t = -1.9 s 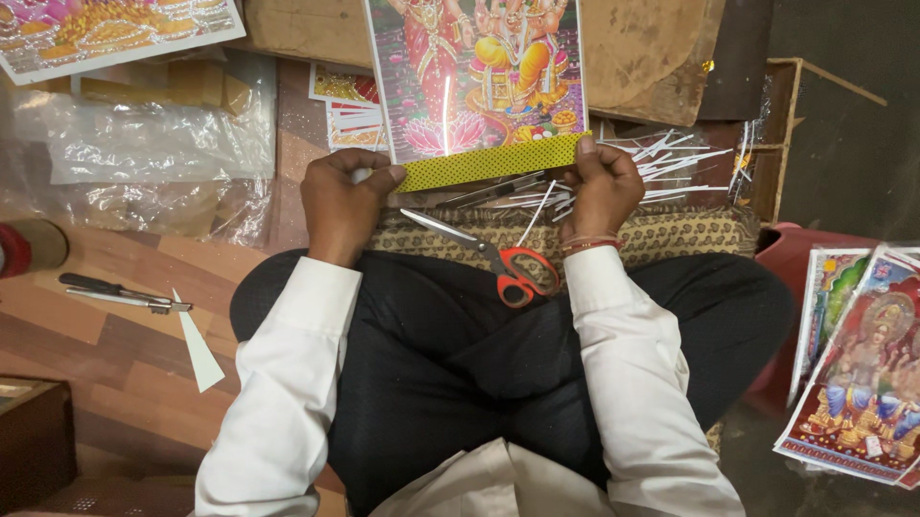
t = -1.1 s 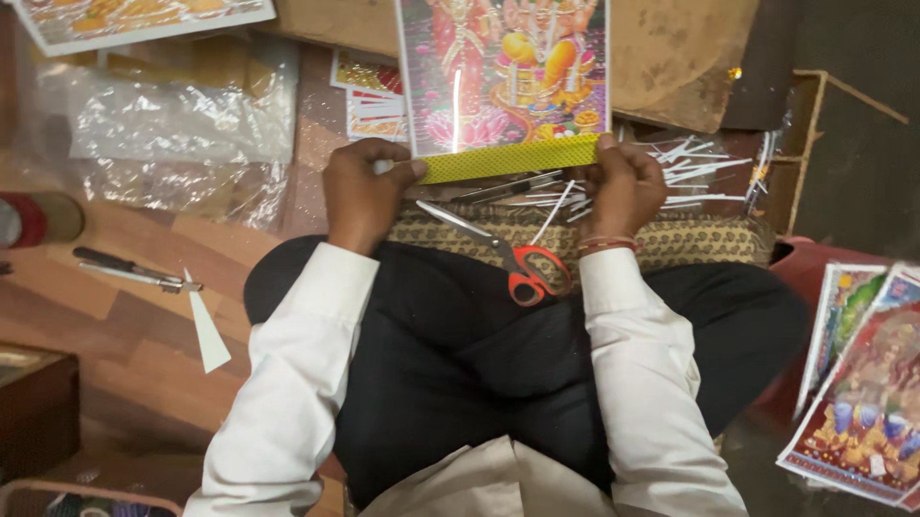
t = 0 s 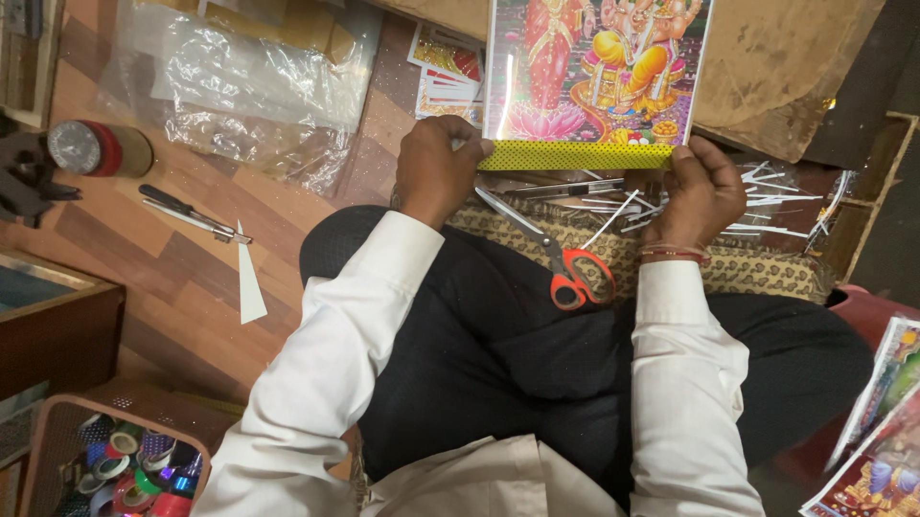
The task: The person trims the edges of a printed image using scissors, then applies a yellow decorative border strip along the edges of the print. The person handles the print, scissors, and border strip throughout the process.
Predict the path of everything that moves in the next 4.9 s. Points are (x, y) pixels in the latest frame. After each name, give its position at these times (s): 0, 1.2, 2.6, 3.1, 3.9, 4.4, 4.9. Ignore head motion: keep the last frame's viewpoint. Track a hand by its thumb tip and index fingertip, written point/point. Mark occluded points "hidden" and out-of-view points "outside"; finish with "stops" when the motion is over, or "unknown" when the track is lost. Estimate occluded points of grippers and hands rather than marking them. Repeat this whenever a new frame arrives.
Lakshmi-Ganesha print: (594, 69) (594, 69) (594, 69) (594, 69) (612, 60) stops
orange-handled scissors: (555, 254) (555, 254) (555, 254) (558, 257) (520, 262) (512, 243) (513, 238)
yellow dotted tape roll: (575, 157) (592, 159) (566, 157) (585, 146) (516, 150) (508, 151) (507, 151)
left hand: (488, 144)/(473, 139) (490, 159)/(488, 131) (498, 137)/(487, 130) (516, 129)/(508, 126) (501, 128)/(524, 86) stops
right hand: (682, 150)/(691, 142) (493, 210)/(511, 139) (691, 151)/(680, 126) (567, 286)/(574, 266) (528, 270)/(503, 261) (504, 258)/(496, 239) (497, 263)/(496, 237)

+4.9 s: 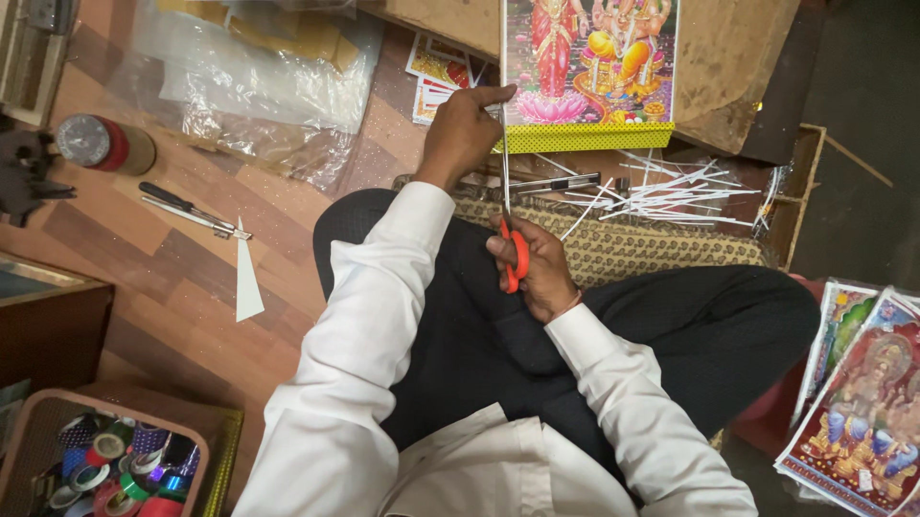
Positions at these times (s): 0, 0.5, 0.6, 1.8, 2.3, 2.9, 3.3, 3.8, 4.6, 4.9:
Lakshmi-Ganesha print: (589, 57) (590, 52) (592, 52) (587, 56) (593, 51) (590, 44) (586, 45) (602, 22) (677, 192) (668, 241)
orange-handled scissors: (507, 218) (508, 216) (507, 215) (544, 243) stops
yellow dotted tape roll: (499, 142) (499, 142) (498, 143) hidden outside stops
left hand: (487, 127)/(509, 90) (491, 125)/(509, 90) (492, 124)/(509, 88) (458, 31)/outside (561, 85)/(550, 28) (553, 139)/(565, 76) (502, 137)/(530, 92) (536, 70)/(526, 75) (613, 141)/(592, 89) (592, 191)/(581, 183)
right hand: (495, 241)/(490, 223) (501, 236)/(492, 222) (504, 234)/(492, 221) (574, 221)/(590, 191) (599, 126)/(638, 78) (625, 134)/(637, 86) (651, 132)/(635, 87) (676, 146)/(673, 145) (787, 208)/(812, 180) (766, 260)/(834, 240)

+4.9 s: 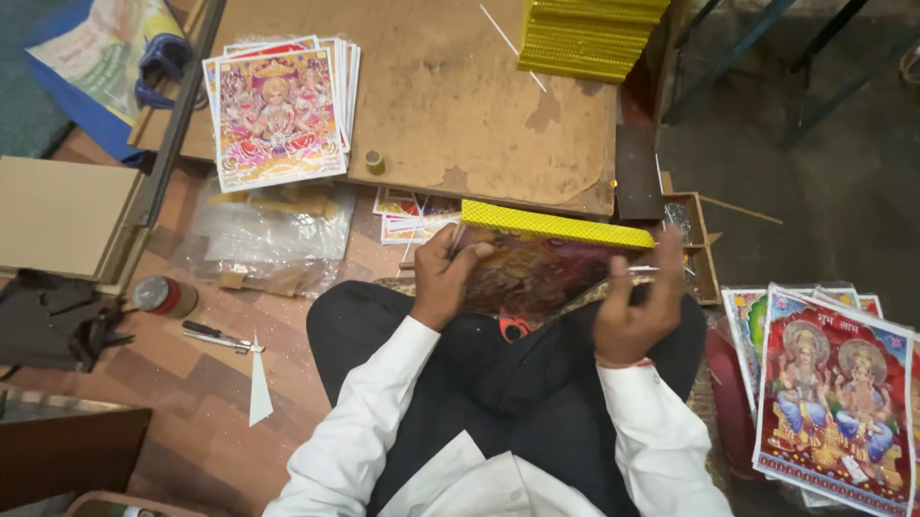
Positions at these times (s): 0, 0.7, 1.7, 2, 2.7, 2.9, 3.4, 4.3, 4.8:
Lakshmi-Ganesha print: (546, 266) (589, 276) (530, 289) (534, 298) (543, 286) (534, 272) (497, 197) (480, 195) (479, 189)
left hand: (485, 245)/(479, 242) (496, 273)/(495, 262) (500, 274)/(498, 262) (504, 281)/(514, 242) (478, 244)/(479, 238) (461, 212)/(462, 209) (418, 140)/(427, 151) (420, 243)/(416, 238) (421, 238)/(417, 231)
right hand: (602, 258)/(626, 232) (525, 274)/(526, 240) (542, 271)/(535, 253) (537, 273)/(532, 256) (639, 275)/(636, 267) (629, 255)/(633, 242) (573, 237)/(566, 225) (547, 247)/(544, 245) (543, 235)/(544, 226)

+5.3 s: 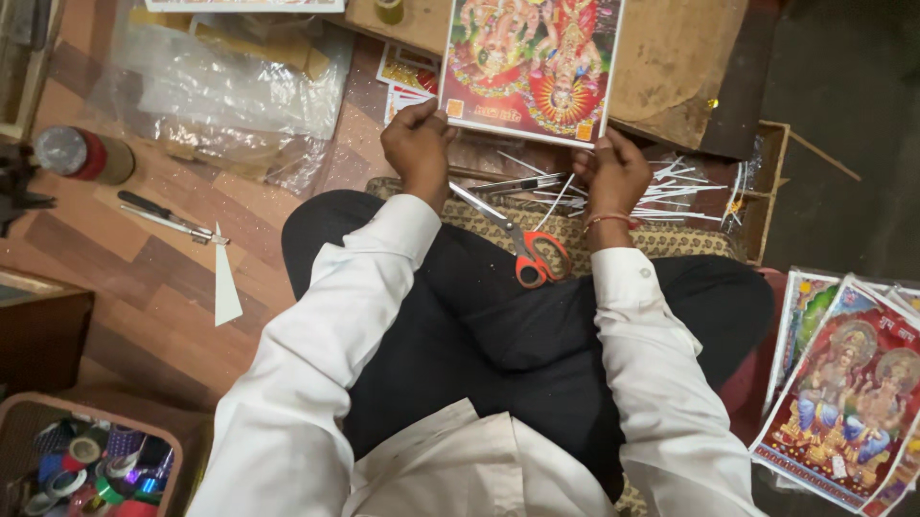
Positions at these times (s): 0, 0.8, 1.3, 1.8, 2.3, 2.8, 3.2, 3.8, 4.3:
Lakshmi-Ganesha print: (529, 60) (532, 57) (535, 52) (536, 52) (537, 60) (541, 55) (539, 60) (544, 33) (546, 52)
yellow dotted tape roll: (388, 9) (388, 9) (388, 9) (388, 9) (388, 9) (388, 9) (388, 9) (460, 85) (521, 151)
left hand: (442, 112)/(437, 100) (444, 111)/(438, 102) (445, 116)/(443, 90) (449, 112)/(445, 92) (452, 112)/(442, 94) (453, 110)/(448, 90) (452, 115)/(446, 93) (393, 22)/outside (503, 161)/(503, 143)
right hand: (602, 134)/(604, 122) (600, 131)/(604, 125) (606, 128)/(612, 113) (605, 125)/(611, 109) (601, 127)/(609, 111) (607, 125)/(614, 107) (590, 132)/(593, 130) (581, 143)/(583, 138) (570, 178)/(574, 158)

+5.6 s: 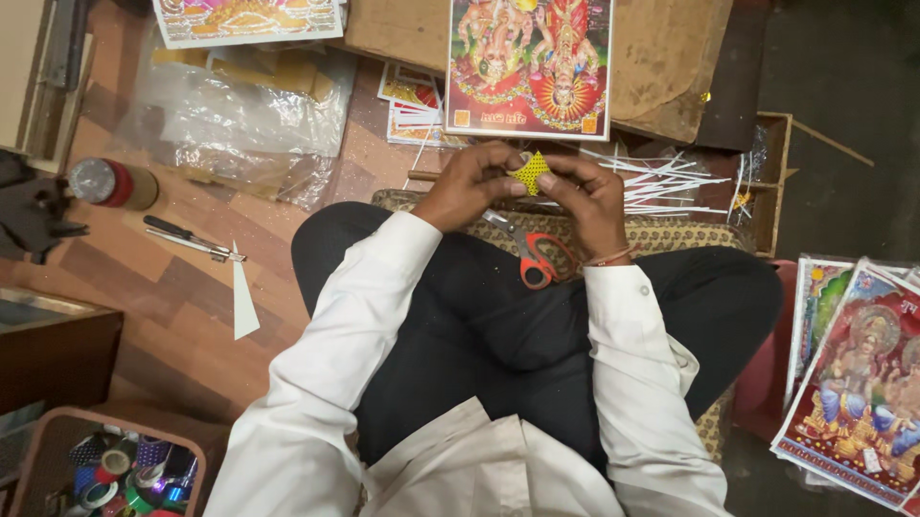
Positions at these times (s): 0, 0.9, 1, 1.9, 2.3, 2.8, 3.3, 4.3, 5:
yellow dotted tape roll: (529, 172) (512, 166) (507, 167) (516, 157) (516, 156) (520, 152) (519, 151) (536, 145) (528, 141)
left hand: (521, 188)/(521, 173) (456, 173)/(437, 173) (446, 167)/(417, 167) (442, 141)/(433, 141) (443, 141)/(432, 141) (447, 137)/(436, 139) (447, 136)/(436, 137) (450, 133)/(444, 138) (466, 131)/(460, 133)
right hand: (546, 179)/(541, 162) (595, 162)/(601, 163) (597, 161)/(602, 163) (605, 153)/(607, 162) (607, 152)/(608, 164) (608, 147)/(606, 161) (608, 144)/(611, 147) (459, 195)/(466, 133) (548, 246)/(555, 235)

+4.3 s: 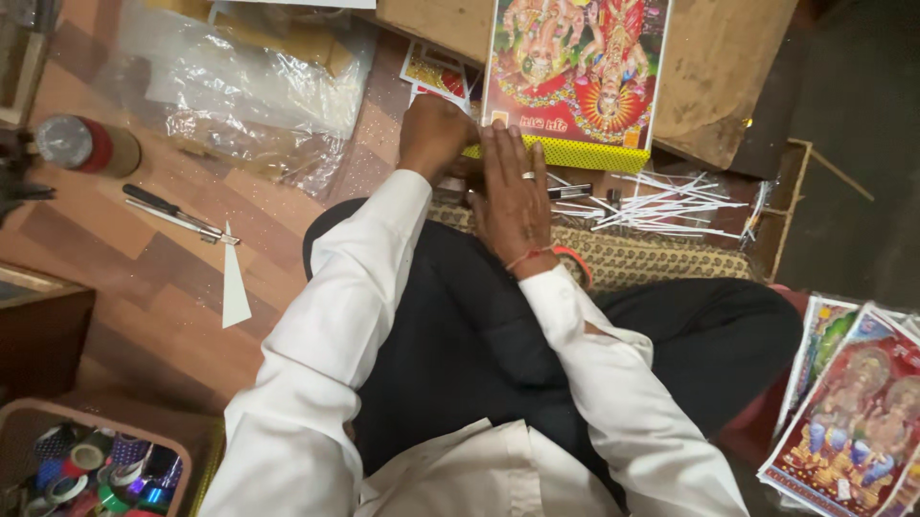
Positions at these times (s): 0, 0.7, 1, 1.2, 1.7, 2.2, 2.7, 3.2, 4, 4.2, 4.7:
Lakshmi-Ganesha print: (575, 69) (575, 69) (575, 69) (575, 69) (592, 58) (592, 60) (592, 58) (592, 51) (685, 47) (779, 75) (622, 138)
orange-handled scissors: (572, 263) (538, 252) (537, 244) (537, 258) (504, 240) (504, 227) (501, 226) (541, 258) stops
yellow dotted tape roll: (568, 154) (558, 148) (574, 141) (517, 139) (500, 143) (499, 144) (499, 143) (435, 11) hidden hidden hidden
left hand: (477, 129)/(469, 133) (494, 129)/(487, 129) (507, 125)/(501, 122) (501, 125)/(498, 97) (493, 126)/(511, 98) (492, 128)/(509, 97) (489, 125)/(509, 96) (433, 32)/outside (468, 18)/outside (538, 75)/(521, 15) (506, 121)/(500, 88)
right hand: (479, 196)/(497, 133) (563, 257)/(571, 247) (542, 267)/(556, 251) (538, 264)/(524, 266) (513, 243)/(486, 243) (499, 236)/(486, 227) (492, 242)/(483, 228) (543, 271)/(552, 233) (659, 144)/(660, 141) (807, 182)/(825, 167) (729, 144)/(742, 119)

